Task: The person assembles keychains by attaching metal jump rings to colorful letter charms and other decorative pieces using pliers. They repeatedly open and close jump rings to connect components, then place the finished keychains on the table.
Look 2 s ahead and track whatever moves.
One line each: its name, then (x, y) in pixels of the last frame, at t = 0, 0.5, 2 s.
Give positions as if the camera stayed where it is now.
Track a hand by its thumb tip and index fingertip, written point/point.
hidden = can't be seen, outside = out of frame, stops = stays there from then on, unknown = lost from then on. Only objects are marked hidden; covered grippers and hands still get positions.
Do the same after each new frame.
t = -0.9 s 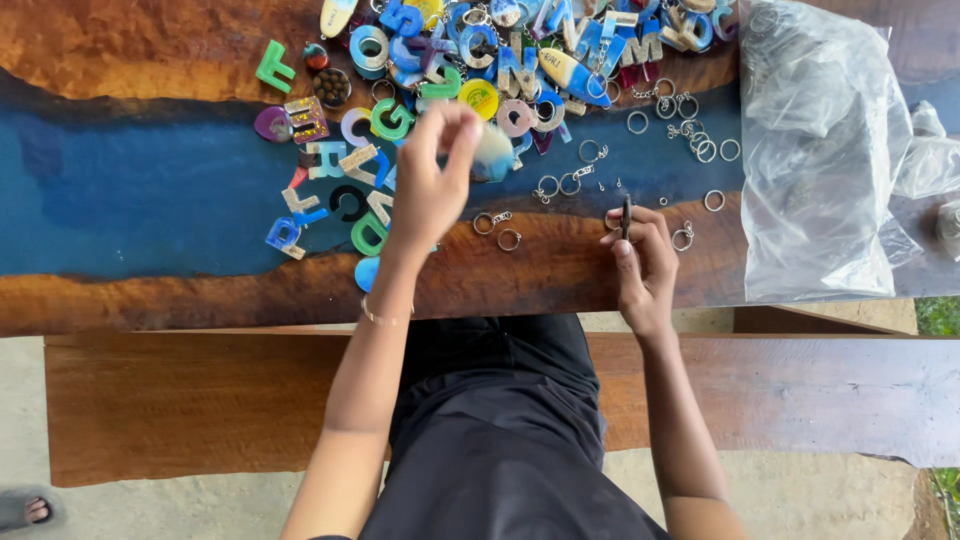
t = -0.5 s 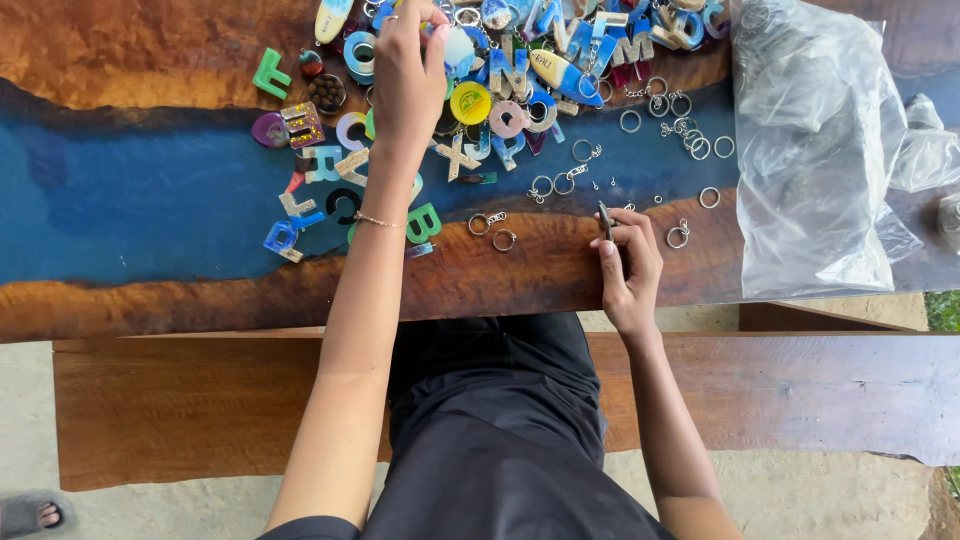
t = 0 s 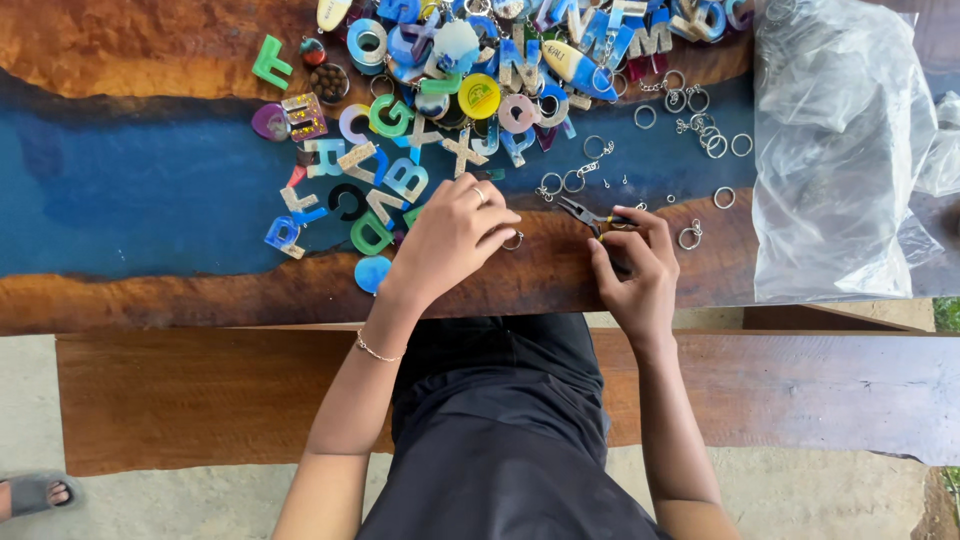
small needle-nose pliers: (595, 222) (585, 232) (575, 267)
left hand: (513, 227)/(509, 224) (520, 228)/(511, 230) (539, 189)/(538, 191)
right hand: (593, 238)/(605, 238) (588, 249)/(603, 248) (585, 274)/(593, 275)

